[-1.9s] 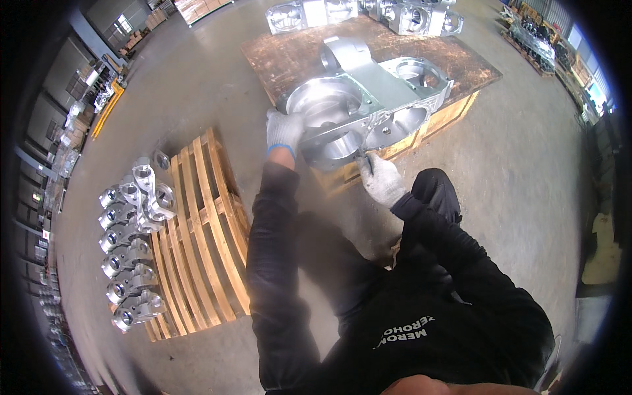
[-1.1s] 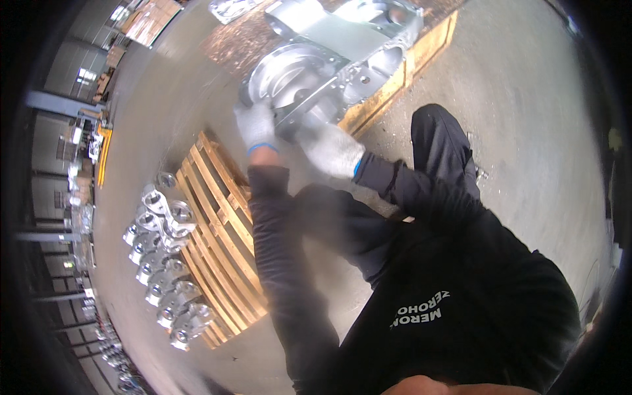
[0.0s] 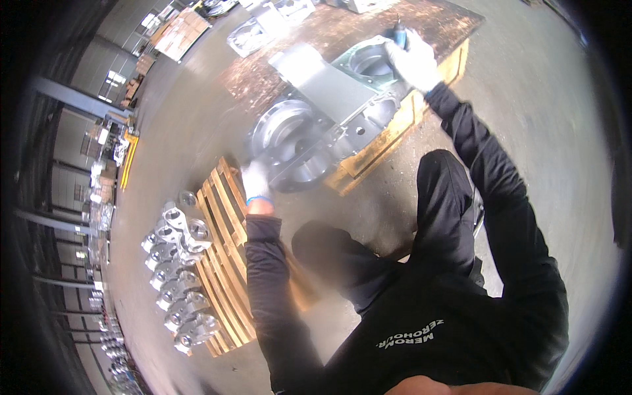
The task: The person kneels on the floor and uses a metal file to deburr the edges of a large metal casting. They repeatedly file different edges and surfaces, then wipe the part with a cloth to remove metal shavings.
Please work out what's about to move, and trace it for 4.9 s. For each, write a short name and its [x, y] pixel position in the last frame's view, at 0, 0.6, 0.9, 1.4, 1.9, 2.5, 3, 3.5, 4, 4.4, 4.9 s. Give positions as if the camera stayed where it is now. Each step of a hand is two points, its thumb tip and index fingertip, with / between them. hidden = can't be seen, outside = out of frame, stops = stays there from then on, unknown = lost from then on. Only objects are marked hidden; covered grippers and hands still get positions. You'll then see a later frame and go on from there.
large silver metal casting: [328, 114] [327, 108] [311, 112] [342, 90] [325, 112] [338, 106] [347, 107] [348, 106] [338, 106] stops
blue-handled deburring file: [400, 38] [362, 30] [348, 28] [436, 60] [423, 63] [409, 113] [411, 115] [372, 103] [429, 78] [392, 124] [430, 72]
left hand: [265, 154]/[264, 151] [273, 172]/[279, 169] [284, 179]/[278, 176] [247, 126]/[251, 123] [262, 164]/[256, 165] [244, 154]/[226, 145] [324, 29]/[304, 25] [322, 31]/[304, 27] [313, 32]/[296, 24] [313, 29]/[300, 26] [321, 40]/[303, 28]
right hand: [384, 48]/[395, 38] [354, 28]/[363, 27] [337, 29]/[348, 35] [421, 51]/[422, 59] [408, 57]/[408, 56] [404, 112]/[408, 101] [405, 115]/[410, 113] [371, 113]/[378, 115] [416, 79]/[420, 86] [384, 125]/[388, 121] [425, 65]/[420, 66]

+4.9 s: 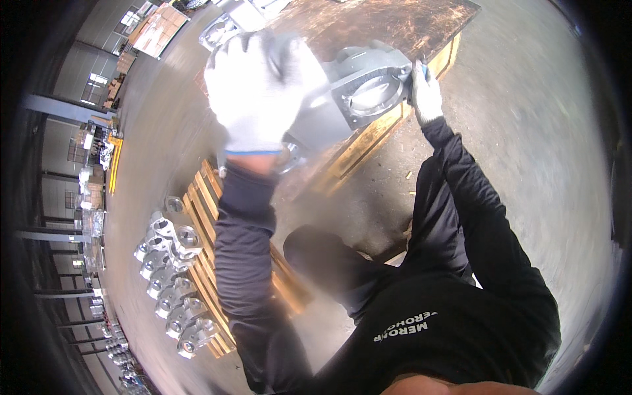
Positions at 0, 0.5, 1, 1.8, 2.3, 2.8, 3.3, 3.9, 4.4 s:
large silver metal casting: [314, 109] [293, 116] [293, 118] [297, 116] [295, 109] [293, 90] [303, 115] [288, 116] [284, 141]
blue-handled deburring file: [422, 72] [381, 157] [370, 171] [377, 172] [351, 148] [316, 117] [271, 81] [374, 112] [363, 192]
left hand: [291, 51]/[269, 36] [204, 65]/[203, 63] [197, 63]/[194, 63] [200, 65]/[193, 71] [207, 60]/[194, 65] [207, 60]/[193, 62] [206, 60]/[195, 65] [198, 68]/[192, 70] [211, 79]/[201, 73]
right hand: [416, 65]/[410, 64] [382, 163]/[379, 146] [366, 172]/[371, 168] [374, 179]/[372, 171] [285, 112]/[275, 88] [265, 149]/[264, 144] [266, 94]/[270, 83] [355, 87]/[355, 84] [367, 177]/[371, 168]

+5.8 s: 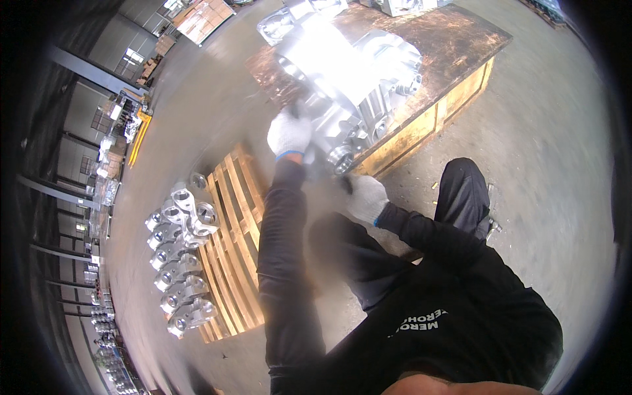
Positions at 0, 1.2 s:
large silver metal casting: [348, 94] [360, 100]
blue-handled deburring file: [346, 184] [399, 144]
right hand: [340, 188]/[347, 183] [400, 148]/[399, 139]

